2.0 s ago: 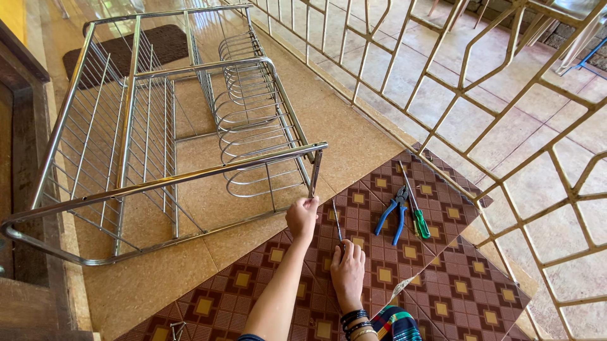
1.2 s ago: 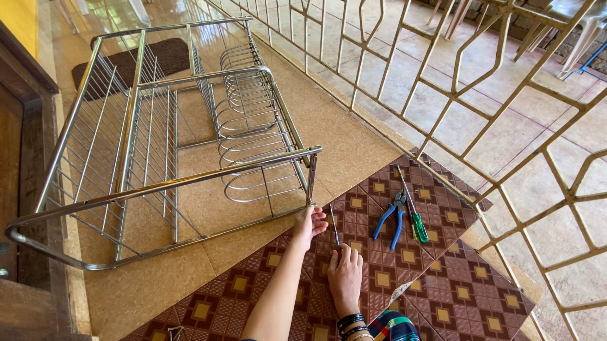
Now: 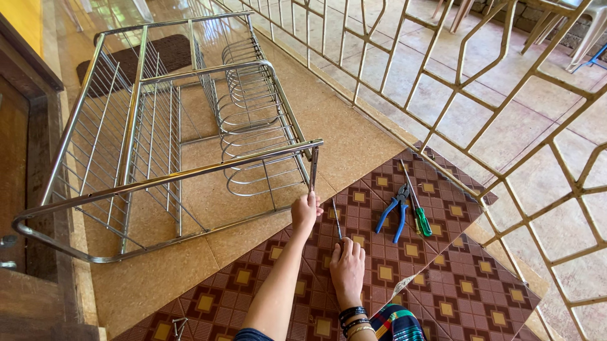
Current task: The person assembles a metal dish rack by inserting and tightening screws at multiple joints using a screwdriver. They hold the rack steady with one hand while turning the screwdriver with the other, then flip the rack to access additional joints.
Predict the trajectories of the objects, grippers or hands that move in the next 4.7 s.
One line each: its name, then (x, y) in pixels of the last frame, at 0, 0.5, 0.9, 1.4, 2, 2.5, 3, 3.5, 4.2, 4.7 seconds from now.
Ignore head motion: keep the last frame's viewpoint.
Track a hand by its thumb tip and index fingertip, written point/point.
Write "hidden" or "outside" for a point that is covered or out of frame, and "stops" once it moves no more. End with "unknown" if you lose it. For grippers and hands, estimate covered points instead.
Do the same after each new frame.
screwdriver with dark orange handle: (340, 233) (340, 233) (340, 233) (340, 233) (340, 233) (340, 233) (340, 233) (314, 240) (221, 279) (219, 283)
left hand: (312, 192)/(317, 201) (314, 195)/(314, 200) (312, 194)/(316, 199) (309, 194)/(318, 201) (309, 194)/(317, 202) (314, 196)/(320, 200) (300, 233)/(297, 237) (217, 289)/(215, 284) (203, 289)/(197, 284) (131, 235)/(133, 225)
right hand: (337, 245)/(344, 240) (337, 245)/(344, 241) (336, 245)/(343, 240) (337, 244)/(344, 239) (338, 244)/(345, 239) (338, 244)/(345, 239) (340, 245)/(346, 240) (318, 250)/(320, 244) (234, 293)/(233, 280) (232, 233)/(239, 224)

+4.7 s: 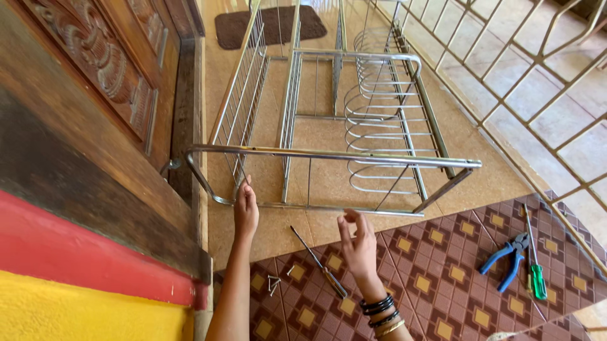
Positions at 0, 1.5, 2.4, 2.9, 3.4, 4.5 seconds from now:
metal dish rack: (322, 123) (368, 105) (367, 111) (371, 106) (370, 87) (433, 69)
left hand: (248, 187)/(248, 177) (321, 189)/(323, 203) (274, 203)/(280, 207) (269, 189)/(274, 196) (267, 123)/(264, 139) (328, 114)/(356, 125)
right hand: (342, 220)/(347, 212) (383, 188)/(388, 182) (349, 200)/(362, 184) (381, 144)/(395, 138) (430, 114)/(441, 117) (505, 151)/(484, 165)

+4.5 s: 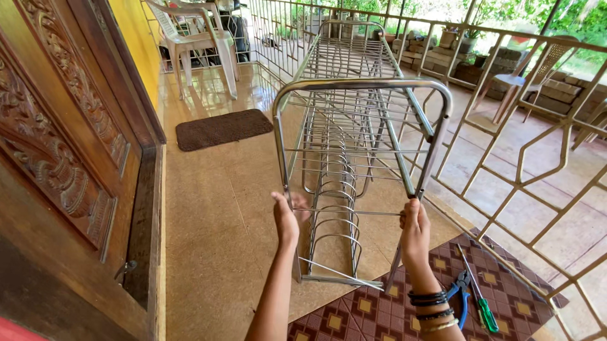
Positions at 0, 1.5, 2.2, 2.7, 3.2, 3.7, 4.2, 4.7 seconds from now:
metal dish rack: (351, 147) (302, 184) (302, 198) (294, 198) (291, 202) stops
screwdriver with dark orange handle: outside outside outside outside outside outside (315, 335) (337, 327)
thin metal rod: (341, 275) (341, 275) (341, 275) (341, 275) (297, 332) (307, 340) stops
left hand: (272, 195)/(299, 199) (339, 205)/(309, 214) (338, 241)/(307, 245) (324, 246)/(306, 229) (269, 327)/(268, 321) (276, 337)/(269, 324) (297, 267)/(292, 265) (361, 251)/(347, 253)
right hand: (417, 203)/(407, 217) (351, 266)/(333, 270) (356, 294)/(354, 305) outside (327, 340)/(331, 333) outside outside (341, 332)/(344, 334)

